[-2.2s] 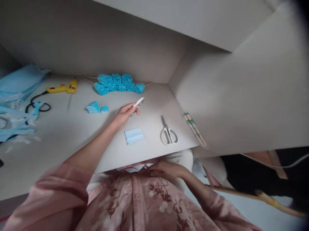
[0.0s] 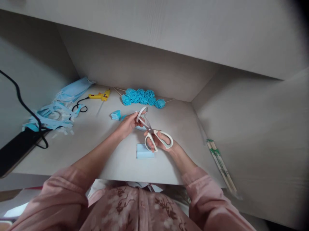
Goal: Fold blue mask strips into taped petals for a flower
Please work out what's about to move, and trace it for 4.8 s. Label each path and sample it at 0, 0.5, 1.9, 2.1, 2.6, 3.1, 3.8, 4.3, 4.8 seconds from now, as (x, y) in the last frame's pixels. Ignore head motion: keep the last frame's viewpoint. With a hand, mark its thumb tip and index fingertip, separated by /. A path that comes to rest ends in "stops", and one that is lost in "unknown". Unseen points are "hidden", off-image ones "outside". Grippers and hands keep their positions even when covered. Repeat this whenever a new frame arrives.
white tape roll: (142, 116) (145, 117) (148, 118) (148, 118) (143, 115) (140, 115) (148, 119) (147, 119) (147, 117)
white-handled scissors: (154, 133) (154, 133) (155, 133) (154, 133) (147, 143) (152, 134) (153, 133) stops
left hand: (137, 112)/(145, 113) (142, 117)/(148, 118) (144, 121)/(144, 127) (145, 121)/(145, 125) (140, 116)/(140, 119) (136, 112)/(141, 116) (144, 120)/(147, 123) (143, 119)/(144, 126) (143, 121)/(144, 124)
right hand: (158, 132)/(145, 136) (158, 131)/(144, 134) (160, 130)/(147, 134) (157, 132)/(146, 135) (154, 149)/(139, 144) (157, 133)/(144, 137) (157, 132)/(145, 136) (158, 129)/(144, 135) (158, 129)/(146, 135)

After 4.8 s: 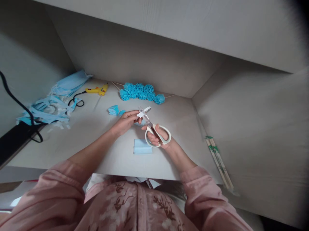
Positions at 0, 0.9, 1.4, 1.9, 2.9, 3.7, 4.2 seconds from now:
white tape roll: (145, 112) (143, 111) (137, 110) (137, 110) (133, 106) (131, 107) (133, 109)
white-handled scissors: (153, 128) (145, 132) (150, 129) (149, 129) (153, 122) (148, 127) (152, 124)
left hand: (141, 116)/(141, 119) (139, 112)/(141, 116) (134, 105)/(139, 112) (132, 105)/(140, 111) (134, 105)/(133, 112) (139, 111)/(138, 113) (141, 113)/(138, 116)
right hand: (156, 124)/(144, 130) (144, 140)/(136, 133) (154, 128)/(140, 130) (154, 128)/(140, 131) (149, 124)/(146, 119) (144, 130)/(141, 124) (148, 124)/(144, 121)

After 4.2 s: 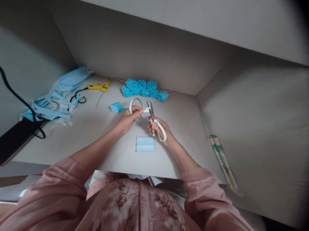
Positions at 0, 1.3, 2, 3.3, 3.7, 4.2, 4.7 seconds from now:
white tape roll: (136, 106) (139, 109) (142, 105) (148, 109) (148, 111) (141, 106) (148, 110)
white-handled scissors: (154, 122) (156, 121) (155, 128) (156, 127) (157, 131) (155, 128) (155, 127)
left hand: (144, 110)/(141, 114) (149, 115)/(144, 109) (137, 105)/(143, 109) (143, 115)/(147, 113) (141, 115)/(144, 115) (138, 106)/(143, 111) (143, 113)/(142, 120)
right hand: (151, 122)/(147, 119) (156, 121)/(149, 118) (163, 126)/(144, 131) (164, 125)/(144, 129) (163, 132)/(144, 136) (160, 128)/(145, 130) (160, 127)/(146, 129)

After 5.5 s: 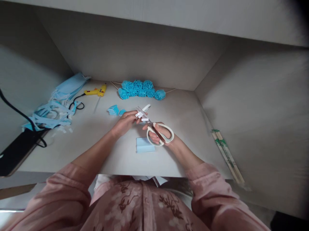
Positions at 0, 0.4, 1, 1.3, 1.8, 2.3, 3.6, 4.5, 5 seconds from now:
white tape roll: (145, 110) (143, 110) (137, 108) (137, 108) (139, 109) (144, 113) (151, 113) (144, 111) (139, 109)
left hand: (139, 116)/(145, 117) (141, 113)/(144, 116) (134, 105)/(140, 109) (133, 105)/(141, 107) (135, 107)/(144, 110) (140, 114)/(149, 117) (143, 119)/(144, 123) (141, 114)/(142, 117) (133, 109)/(139, 113)
right hand: (155, 124)/(145, 131) (147, 133)/(139, 131) (160, 126)/(141, 130) (159, 124)/(141, 131) (158, 126)/(141, 136) (158, 127)/(143, 138) (163, 122)/(142, 133) (161, 128)/(141, 140) (159, 127)/(142, 136)

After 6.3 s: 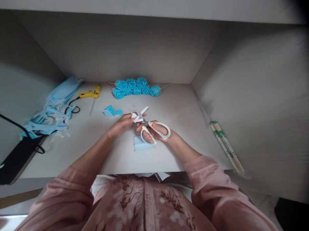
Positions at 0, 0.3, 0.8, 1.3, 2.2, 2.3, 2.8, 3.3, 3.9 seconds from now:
white tape roll: (143, 111) (144, 109) (145, 114) (173, 121) stops
white-handled scissors: (148, 126) (150, 124) (142, 130) (207, 124) (181, 141) (181, 139) (181, 139) (182, 141) (179, 143)
left hand: (137, 119)/(140, 122) (138, 119)/(138, 123) (143, 120)/(144, 121) (174, 131)/(172, 135) (138, 130)/(143, 127) (138, 130)/(142, 128) (136, 133)/(140, 131) (176, 161)/(180, 156) (168, 155)/(167, 154)
right hand: (154, 121)/(141, 131) (156, 118)/(143, 129) (147, 140)/(133, 130) (223, 126)/(203, 116) (189, 138)/(190, 149) (192, 139)/(189, 145) (196, 152)/(193, 142) (192, 145)/(191, 143) (191, 144)/(189, 143)

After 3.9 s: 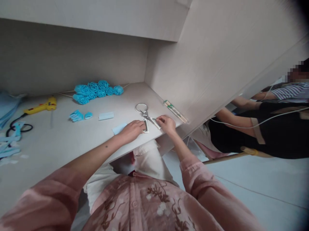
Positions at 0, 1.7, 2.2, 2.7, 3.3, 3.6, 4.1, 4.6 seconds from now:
narrow light blue mask strip: (106, 116) (106, 116) (106, 116) (113, 113) (121, 113) (118, 105) stops
right hand: (157, 119)/(156, 119) (160, 114)/(159, 117) (118, 114)/(117, 115) (116, 112)/(115, 111) (125, 110)/(120, 101) (134, 106)/(128, 100) (122, 105)/(123, 107) (123, 105)/(123, 107)

